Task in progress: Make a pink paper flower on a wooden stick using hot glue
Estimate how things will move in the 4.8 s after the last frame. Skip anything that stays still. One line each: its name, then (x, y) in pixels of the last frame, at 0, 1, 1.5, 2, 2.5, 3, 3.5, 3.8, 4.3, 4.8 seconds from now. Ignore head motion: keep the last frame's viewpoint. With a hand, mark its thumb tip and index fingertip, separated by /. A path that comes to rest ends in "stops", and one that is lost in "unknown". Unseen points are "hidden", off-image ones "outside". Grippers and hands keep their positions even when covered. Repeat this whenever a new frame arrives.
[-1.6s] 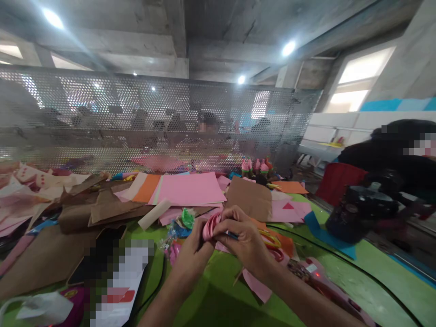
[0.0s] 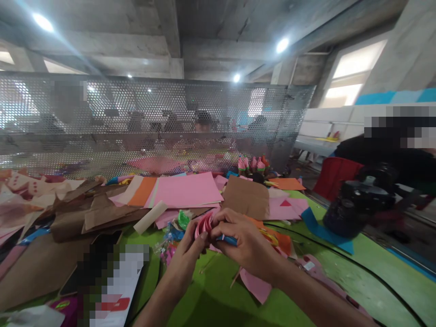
right hand: (213, 240)/(210, 243) (214, 242)/(213, 245) (221, 240)/(218, 241) (220, 240)/(219, 237) (223, 238)/(223, 237) (221, 241)/(221, 240) (218, 245)/(216, 247) stops

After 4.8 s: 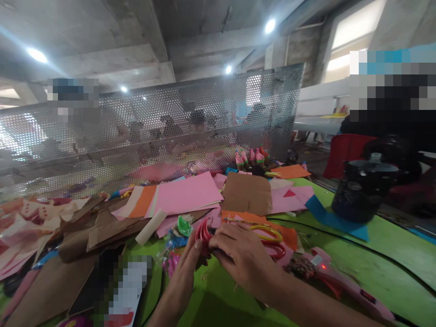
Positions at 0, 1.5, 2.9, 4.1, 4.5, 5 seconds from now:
left hand: (201, 237)/(203, 226) (205, 243)/(202, 228) (200, 242)/(201, 228) (201, 240)/(200, 227) (202, 239)/(200, 224) (199, 242)/(194, 227)

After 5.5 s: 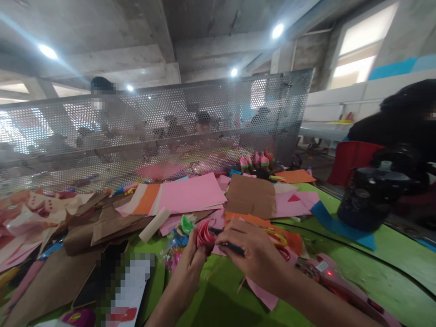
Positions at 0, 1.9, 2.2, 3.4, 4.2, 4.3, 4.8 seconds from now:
pink hot glue gun: (329, 273) (291, 241) (270, 246) (252, 250) (252, 253) stops
left hand: (206, 241)/(201, 226) (207, 243)/(211, 224) (208, 243)/(212, 226) (209, 245)/(215, 229) stops
right hand: (222, 245)/(218, 248) (294, 269)/(288, 264) (275, 262)/(280, 273) (251, 269)/(259, 278) (250, 267)/(261, 280) (249, 266)/(262, 275) (248, 269)/(253, 273)

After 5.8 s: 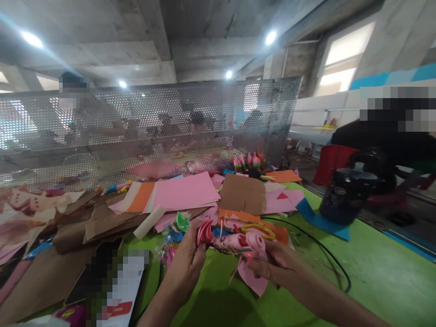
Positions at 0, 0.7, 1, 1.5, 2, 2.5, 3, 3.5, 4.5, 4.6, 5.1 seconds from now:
pink hot glue gun: (247, 244) (288, 243) (309, 258) (307, 256) stops
right hand: (244, 258)/(254, 267) (286, 245)/(289, 266) (309, 252)/(317, 259) (214, 247)/(207, 249) (211, 240)/(207, 244) (212, 242)/(210, 245) (211, 243)/(210, 246) (213, 242)/(212, 247) stops

